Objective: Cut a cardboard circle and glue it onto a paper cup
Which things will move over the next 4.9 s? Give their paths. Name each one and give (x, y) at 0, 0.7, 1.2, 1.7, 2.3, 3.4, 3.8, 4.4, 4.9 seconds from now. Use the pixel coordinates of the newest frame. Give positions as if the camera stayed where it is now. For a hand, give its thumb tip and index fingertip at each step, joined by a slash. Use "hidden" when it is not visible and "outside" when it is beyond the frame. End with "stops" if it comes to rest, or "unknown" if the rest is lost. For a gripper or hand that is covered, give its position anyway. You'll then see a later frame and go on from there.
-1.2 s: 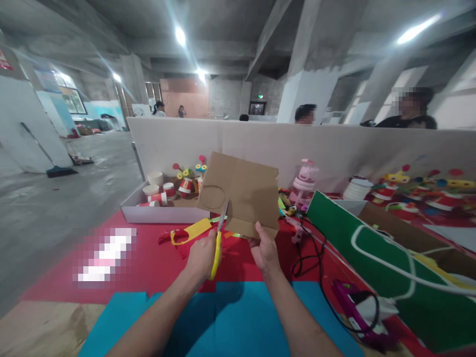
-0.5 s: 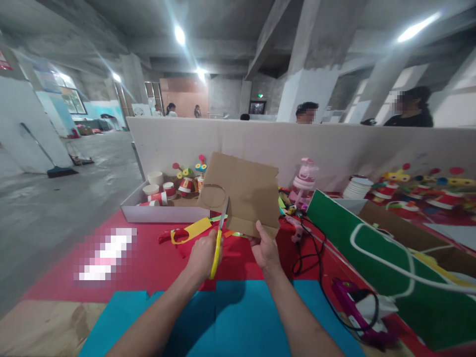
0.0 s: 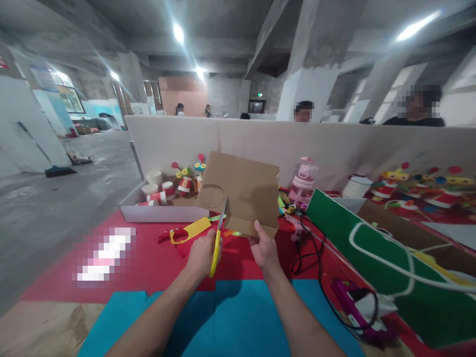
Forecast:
yellow-handled scissors: (219, 232) (219, 232) (218, 231) (218, 230) (217, 230) (199, 225) (190, 222) (175, 214) (177, 216)
large brown cardboard sheet: (242, 191) (242, 192) (242, 191) (242, 193) (242, 193) (230, 230) (223, 253) (215, 226) (218, 232)

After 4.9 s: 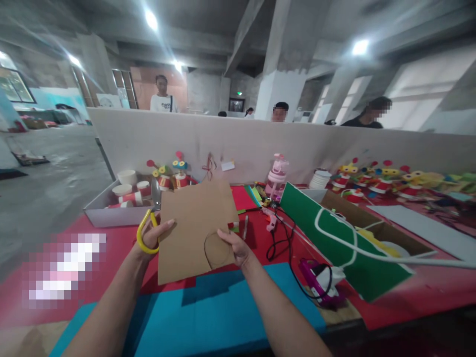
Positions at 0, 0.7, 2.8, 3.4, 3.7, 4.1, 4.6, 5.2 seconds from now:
yellow-handled scissors: (152, 216) (153, 215) hidden (151, 211) (156, 212) (171, 217) (177, 217) (178, 219)
large brown cardboard sheet: (196, 228) (196, 220) hidden (211, 204) (211, 204) (211, 204) (213, 205) (234, 160)
small cardboard circle piece: hidden (222, 241) (197, 235) (206, 226) (205, 230) (196, 236) (199, 236) (200, 238)
right hand: (217, 232)/(212, 235) (216, 227)/(212, 232) (203, 239)/(195, 234) (207, 231)/(202, 225) (213, 238)/(203, 228) (214, 247)/(195, 224) (229, 197)/(235, 192) (256, 161)/(256, 164)

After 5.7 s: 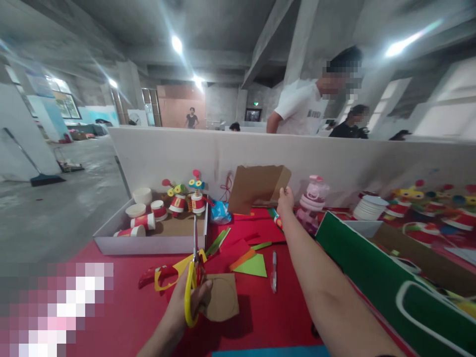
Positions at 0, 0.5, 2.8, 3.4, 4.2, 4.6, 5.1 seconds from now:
yellow-handled scissors: (196, 261) (197, 262) (189, 258) (177, 259) (184, 257) (187, 261) (198, 264)
small cardboard circle piece: (220, 297) (222, 298) (216, 293) (213, 276) (228, 265) stops
left hand: (214, 282)/(203, 277) (212, 281)/(205, 278) (209, 278)/(201, 268) (202, 273)/(190, 263) (207, 274)/(195, 265) (212, 274)/(203, 270) (213, 282)/(203, 276)
right hand: (283, 185)/(281, 189) (278, 185)/(275, 186) outside/(291, 283) (234, 268)/(219, 272) (225, 277)/(222, 272) (222, 279)/(219, 273) (230, 275)/(231, 271)

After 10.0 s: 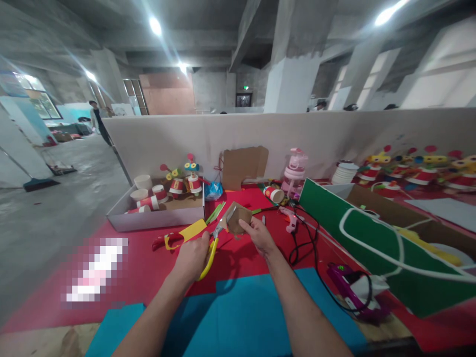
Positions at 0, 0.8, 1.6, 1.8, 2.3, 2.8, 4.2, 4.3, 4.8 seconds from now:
left hand: (208, 248)/(208, 242) (211, 247)/(210, 246) (212, 249)/(211, 243) (213, 248)/(211, 244) (217, 250)/(213, 248) (210, 250)/(210, 245) (218, 251)/(215, 247) (219, 251)/(216, 248) (222, 250)/(219, 252)

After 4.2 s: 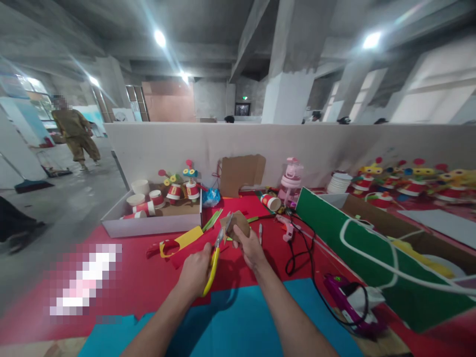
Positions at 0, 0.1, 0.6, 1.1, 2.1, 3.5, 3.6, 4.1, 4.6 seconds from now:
small cardboard circle piece: (239, 225) (240, 225) (243, 225) (242, 232) (245, 232) (244, 230) (244, 231) (245, 236) (247, 225)
right hand: (233, 225)/(232, 232) (234, 225)/(233, 234) (238, 225)/(236, 229) (237, 233)/(234, 237) (239, 234)/(236, 235) (240, 226)/(238, 223) (239, 228)/(237, 225) (242, 233)/(239, 231) (248, 219)/(248, 219)

